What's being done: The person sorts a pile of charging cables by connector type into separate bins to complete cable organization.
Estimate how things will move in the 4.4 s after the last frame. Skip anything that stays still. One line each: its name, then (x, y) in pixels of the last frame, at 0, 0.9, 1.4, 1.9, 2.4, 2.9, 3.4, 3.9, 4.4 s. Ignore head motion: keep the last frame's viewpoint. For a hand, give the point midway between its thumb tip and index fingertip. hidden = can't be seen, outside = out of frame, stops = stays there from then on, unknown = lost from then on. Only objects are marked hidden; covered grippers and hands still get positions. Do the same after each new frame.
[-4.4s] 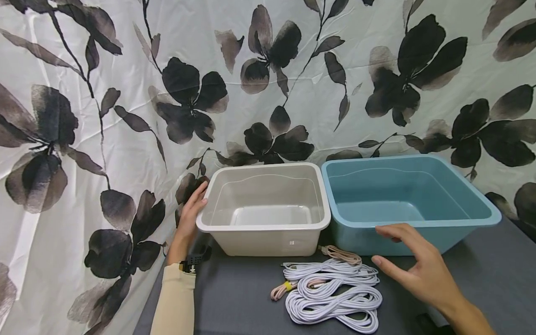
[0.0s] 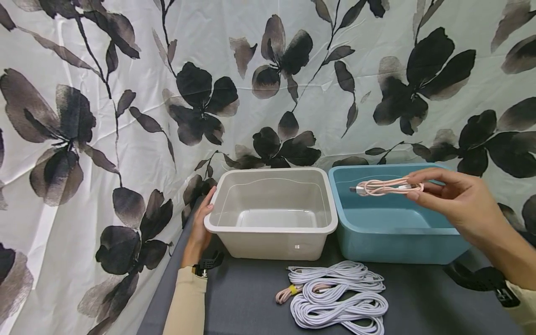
small pink coiled cable: (389, 187) (389, 162) (385, 157) (380, 158) (373, 164) (369, 173) (371, 179) (351, 212) (351, 212)
right hand: (416, 188) (414, 160) (408, 153) (399, 154) (393, 158) (385, 166) (385, 171) (387, 171) (395, 170)

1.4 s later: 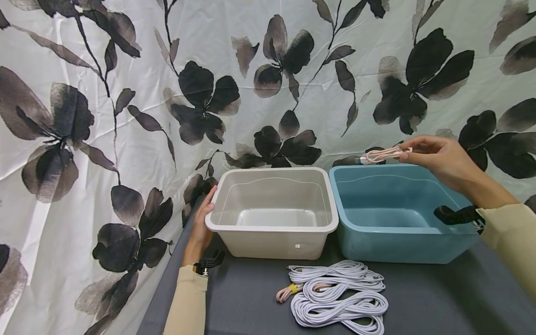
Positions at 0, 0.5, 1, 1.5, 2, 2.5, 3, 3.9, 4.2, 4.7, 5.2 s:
small pink coiled cable: (386, 154) (381, 156) (374, 162) (370, 171) (372, 177) (353, 209) stops
right hand: (408, 151) (399, 152) (393, 156) (385, 165) (385, 169) (387, 170) (396, 168) (381, 234) (358, 256) (336, 266) (331, 269)

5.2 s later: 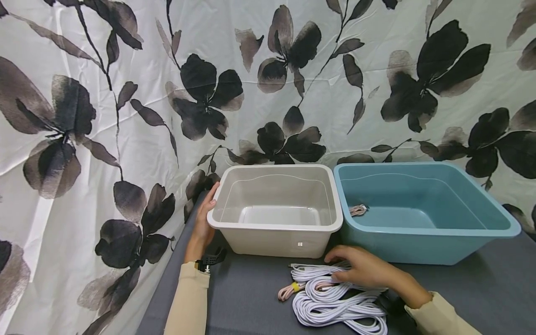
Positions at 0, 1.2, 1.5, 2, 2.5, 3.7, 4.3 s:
white coiled cable: (332, 271) (332, 273) (333, 273) (336, 272) (337, 272) (324, 222) (308, 185)
right hand: (334, 270) (331, 272) (332, 272) (335, 270) (336, 270) (333, 221) (314, 185)

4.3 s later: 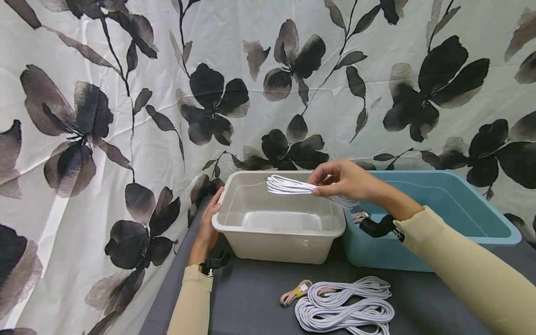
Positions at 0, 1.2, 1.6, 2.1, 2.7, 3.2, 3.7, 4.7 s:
white coiled cable: (312, 190) (286, 178) (282, 181) (282, 190) (289, 221) stops
right hand: (318, 190) (289, 177) (285, 180) (285, 188) (287, 185) (294, 177) (331, 214) (362, 273)

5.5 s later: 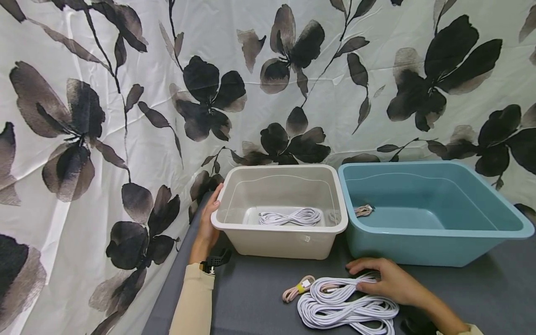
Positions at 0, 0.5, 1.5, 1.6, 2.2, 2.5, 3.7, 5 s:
white coiled cable: (350, 285) (351, 286) (349, 284) (349, 284) (346, 278) (344, 276) (334, 247) (313, 204)
right hand: (361, 281) (360, 286) (359, 285) (359, 284) (358, 280) (357, 277) (347, 247) (326, 206)

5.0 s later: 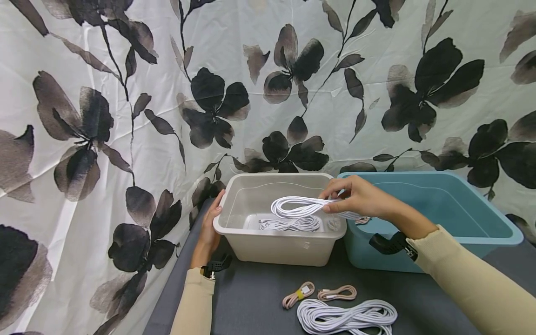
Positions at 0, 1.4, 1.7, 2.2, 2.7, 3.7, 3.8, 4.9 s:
white coiled cable: (315, 205) (296, 179) (291, 178) (285, 179) (284, 183) (288, 219) stops
right hand: (327, 207) (305, 179) (300, 179) (293, 180) (292, 183) (297, 182) (299, 184) (344, 270)

